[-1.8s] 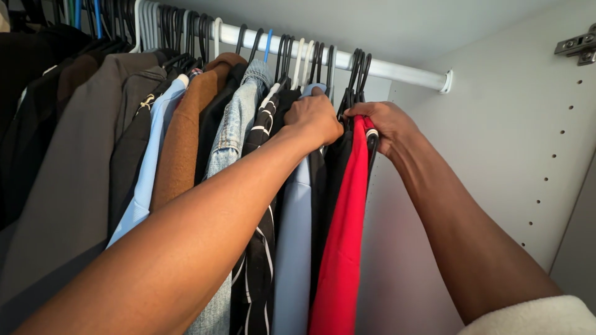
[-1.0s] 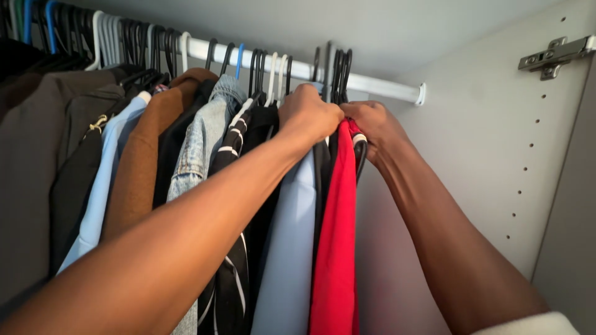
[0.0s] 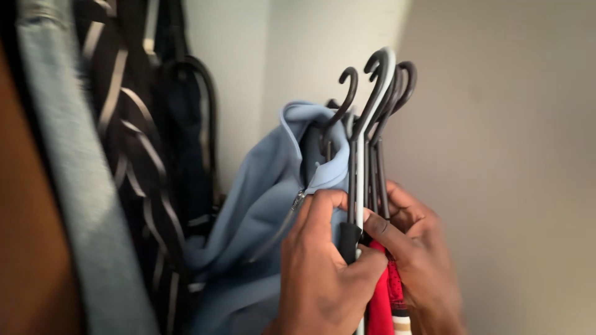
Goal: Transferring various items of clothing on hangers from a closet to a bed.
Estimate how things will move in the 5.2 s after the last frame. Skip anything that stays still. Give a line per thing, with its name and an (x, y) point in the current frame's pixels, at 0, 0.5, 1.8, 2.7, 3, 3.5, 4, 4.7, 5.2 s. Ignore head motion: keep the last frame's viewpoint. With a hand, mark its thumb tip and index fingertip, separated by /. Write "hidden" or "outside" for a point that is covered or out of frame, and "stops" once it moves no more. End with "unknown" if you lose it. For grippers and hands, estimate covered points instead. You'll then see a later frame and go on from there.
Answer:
bunch of blue, black and red clothes on hangers: (312, 223) outside hidden hidden hidden outside outside outside outside
empty light grey plastic hanger: (359, 177) (473, 334) hidden hidden hidden outside outside outside outside
left hand: (367, 243)/(351, 206) outside unknown
right hand: (362, 213)/(359, 183) outside unknown

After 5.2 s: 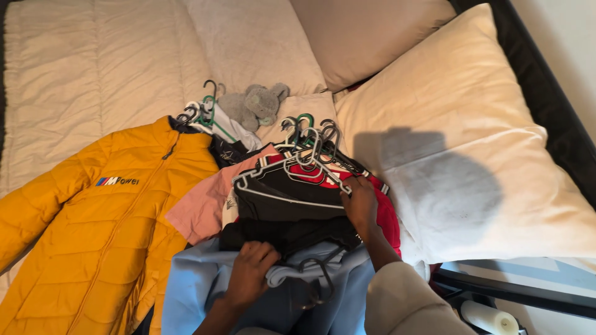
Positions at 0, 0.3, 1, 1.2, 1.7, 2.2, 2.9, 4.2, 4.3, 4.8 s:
bunch of blue, black and red clothes on hangers: (293, 256) (289, 253) (283, 264) (283, 264) (283, 264) (283, 264) hidden hidden hidden hidden
empty light grey plastic hanger: (296, 181) (305, 173) (291, 196) (271, 228) outside outside outside hidden hidden hidden
left hand: (266, 272)/(277, 255) (268, 245)/(276, 226) (241, 211)/(217, 191) (212, 242)/(198, 228) outside outside unknown
right hand: (339, 195)/(344, 182) (346, 188)/(349, 182) (352, 213)/(353, 202) (334, 239)/(330, 230) (272, 310)/(264, 296) outside outside unknown

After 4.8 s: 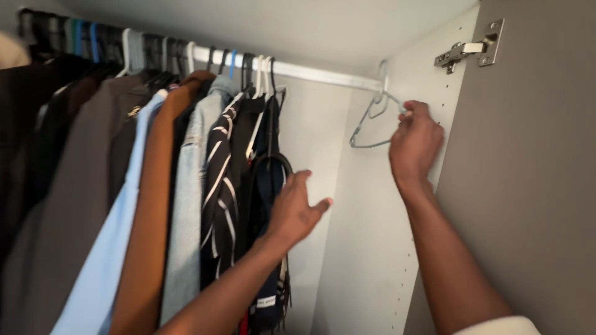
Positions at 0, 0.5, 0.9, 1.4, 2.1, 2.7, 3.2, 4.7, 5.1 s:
empty light grey plastic hanger: (380, 121) (343, 133) stops
hangers with belts and red waist bag: (272, 191) (272, 191) (272, 190) (289, 188) (334, 195) (321, 194) (353, 220) (312, 198) (312, 198)
bunch of black and striped clothes on hangers: (231, 186) (231, 186) (231, 186) (231, 186) (231, 186) (231, 186) (231, 186) (258, 208) (254, 206)
left hand: (329, 201)/(307, 172) (297, 157)/(278, 138) (275, 136)/(261, 125) (284, 138)/(285, 130) (339, 144)/(335, 134) (288, 245)/(287, 222) (257, 283)/(250, 255) (281, 135)/(255, 120) (252, 136)/(238, 126)
right hand: (412, 119)/(408, 107) (358, 135)/(358, 123) (278, 139)/(285, 128) (306, 126)/(303, 122) (355, 134)/(358, 125) (278, 223)/(271, 213) (328, 288)/(331, 283) (268, 116)/(271, 122) (254, 125)/(264, 121)

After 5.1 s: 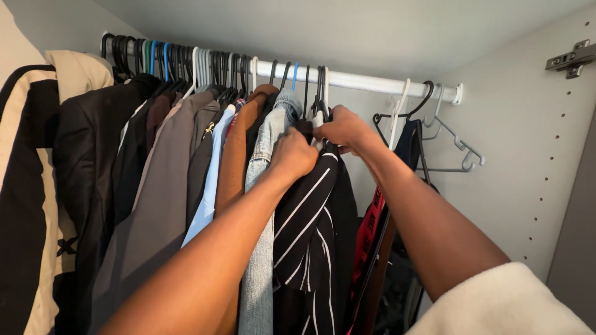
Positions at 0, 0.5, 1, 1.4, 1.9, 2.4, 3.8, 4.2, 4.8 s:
bunch of black and striped clothes on hangers: (315, 228) (318, 218) (351, 240) outside outside hidden hidden hidden hidden
left hand: (310, 146)/(293, 136) (300, 128)/(297, 139) (350, 147)/(339, 157) (418, 283)/(375, 248) unknown
right hand: (315, 134)/(324, 129) (329, 116)/(332, 109) (354, 128)/(355, 105) (400, 236)/(399, 173) unknown

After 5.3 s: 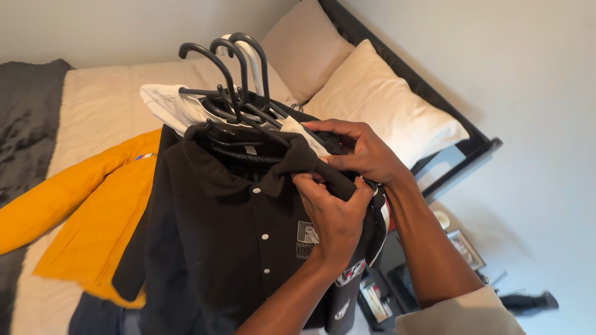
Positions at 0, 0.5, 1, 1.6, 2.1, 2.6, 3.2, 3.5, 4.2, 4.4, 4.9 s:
bunch of black and striped clothes on hangers: (256, 228) (269, 194) (278, 195) (278, 195) (278, 195) hidden hidden hidden hidden hidden hidden
left hand: (362, 180)/(323, 169) (323, 134)/(302, 112) (282, 157)/(255, 151) (233, 288)/(194, 309) outside unknown
right hand: (321, 163)/(304, 126) (320, 127)/(316, 117) (298, 154)/(296, 146) (247, 266)/(228, 254) outside unknown

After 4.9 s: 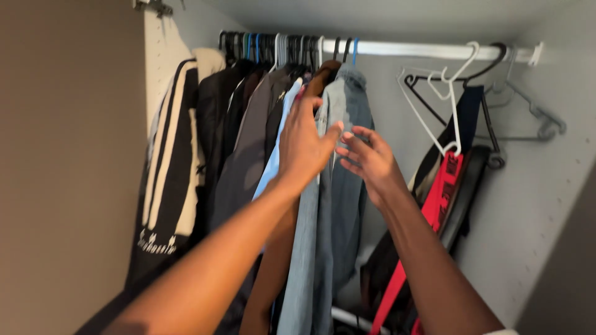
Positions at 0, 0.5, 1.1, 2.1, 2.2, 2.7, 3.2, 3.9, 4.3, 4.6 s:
bunch of brown, black and denim jackets on hangers: (312, 209) (323, 160) (331, 157) (348, 209) (341, 224) outside outside hidden hidden hidden
left hand: (338, 122)/(318, 100) (343, 81)/(326, 86) (345, 98)/(338, 100) (356, 193)/(345, 178) (350, 212)/(338, 188) outside/(337, 252) outside unknown
right hand: (350, 136)/(350, 129) (341, 81)/(345, 84) (346, 90)/(343, 94) (363, 188)/(361, 177) (358, 206)/(357, 189) (377, 318)/(374, 273) outside unknown

